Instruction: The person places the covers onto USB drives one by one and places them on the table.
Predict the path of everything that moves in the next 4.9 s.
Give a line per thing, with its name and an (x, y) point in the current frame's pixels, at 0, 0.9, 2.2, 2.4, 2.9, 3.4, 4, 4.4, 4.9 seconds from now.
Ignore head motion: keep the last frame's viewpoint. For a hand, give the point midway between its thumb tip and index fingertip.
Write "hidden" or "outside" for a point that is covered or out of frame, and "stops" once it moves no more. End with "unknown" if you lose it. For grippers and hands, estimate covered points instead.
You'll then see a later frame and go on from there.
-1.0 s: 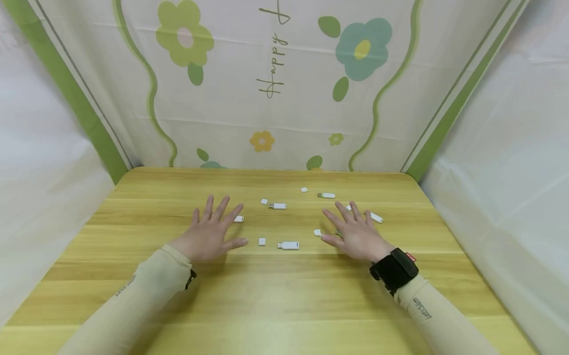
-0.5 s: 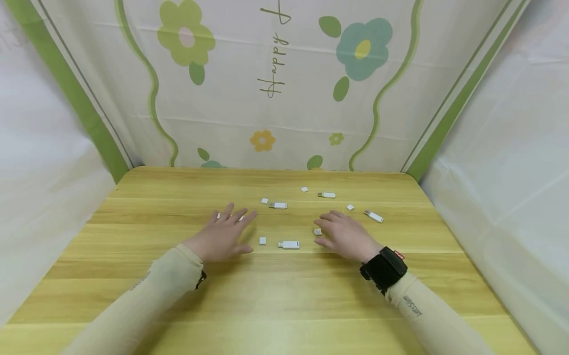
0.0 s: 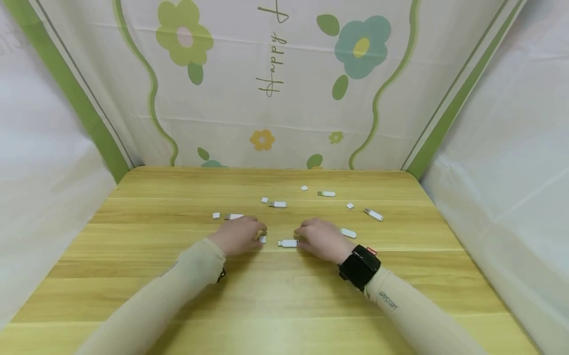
white rectangular USB drive: (289, 243) (288, 246) (297, 254) (298, 255) (297, 254) (296, 249) (292, 244) (290, 238) (288, 237)
white square USB cap: (262, 239) (265, 241) (282, 249) (283, 249) (282, 254) (282, 248) (283, 244) (282, 238) (278, 237)
left hand: (263, 241) (260, 245) (273, 245) (275, 247) (283, 258) (283, 251) (285, 248) (285, 241) (281, 241)
right hand: (296, 243) (293, 252) (302, 261) (302, 262) (301, 259) (301, 254) (300, 247) (297, 239) (291, 240)

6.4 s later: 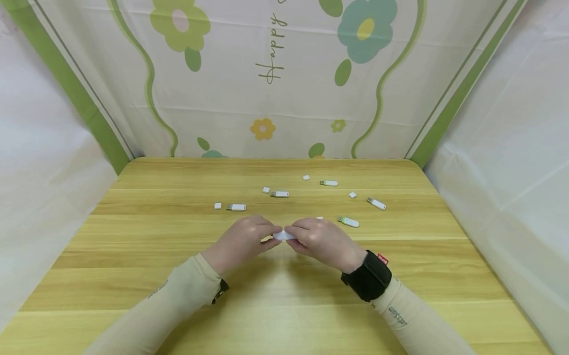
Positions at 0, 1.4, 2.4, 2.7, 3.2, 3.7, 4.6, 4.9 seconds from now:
white rectangular USB drive: (287, 235) (282, 210) (286, 209) stops
white square USB cap: (277, 235) (276, 209) stops
white rectangular USB drive: (281, 193) (281, 193) (281, 193) (281, 193) (282, 193) (291, 192) (306, 221) (303, 231)
white square USB cap: (267, 189) (267, 189) (267, 189) (267, 189) (270, 187) (272, 185) (277, 220) (280, 232)
left hand: (280, 239) (278, 215) (271, 197) (264, 188) (265, 193) (268, 191) (276, 223) (279, 233)
right hand: (287, 238) (284, 213) (285, 201) (281, 195) (281, 198) (291, 197) (305, 226) (302, 235)

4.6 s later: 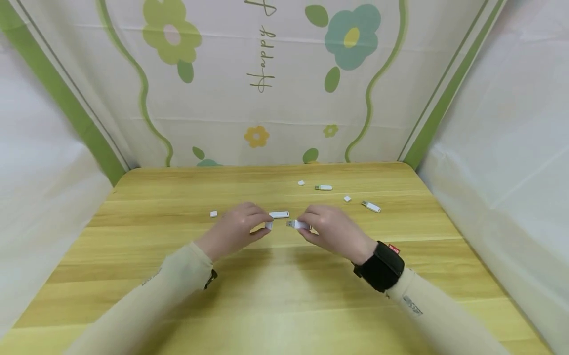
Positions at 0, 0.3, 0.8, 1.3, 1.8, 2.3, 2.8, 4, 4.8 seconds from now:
white rectangular USB drive: (298, 225) (295, 234) (290, 242) (290, 242) (288, 242) (290, 239) (288, 240) (286, 244) (283, 238)
white square USB cap: (269, 225) (272, 235) (274, 242) (277, 242) (278, 242) (279, 239) (278, 241) (277, 245) (273, 238)
left hand: (270, 228) (274, 238) (276, 246) (279, 246) (280, 245) (280, 243) (280, 244) (278, 250) (274, 243)
right hand: (299, 229) (297, 238) (292, 246) (289, 246) (287, 246) (290, 243) (288, 245) (285, 248) (283, 243)

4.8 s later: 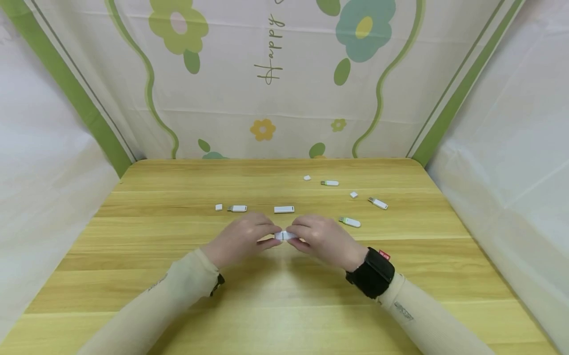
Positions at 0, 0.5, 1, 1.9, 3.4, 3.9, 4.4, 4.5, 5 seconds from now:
white rectangular USB drive: (289, 235) (289, 205) (286, 192) stops
white square USB cap: (279, 235) (281, 205) (279, 192) stops
left hand: (280, 240) (281, 210) (279, 197) (278, 199) (215, 211) stops
right hand: (289, 240) (289, 209) (286, 196) (286, 198) (310, 224) (285, 225) (256, 211) (251, 210) (237, 212)

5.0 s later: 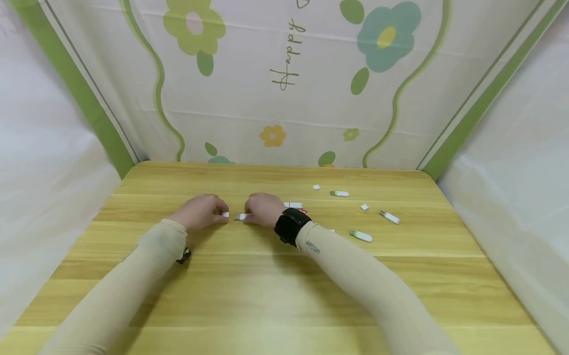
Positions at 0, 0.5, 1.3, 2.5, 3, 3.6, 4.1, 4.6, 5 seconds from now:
white rectangular USB drive: (244, 217) (243, 219) (283, 227) (311, 256) (310, 258) (309, 258) (306, 258) (301, 258) (298, 255)
white square USB cap: (226, 214) (233, 216) (245, 220) (296, 258) (296, 258) (298, 260) (297, 260) (294, 260) (291, 257)
left hand: (226, 219) (223, 218) (243, 226) (291, 261) (293, 261) (298, 264) (297, 264) (291, 263) (290, 261)
right hand: (245, 220) (243, 222) (285, 234) (315, 264) (312, 265) (312, 265) (309, 265) (304, 263) (303, 258)

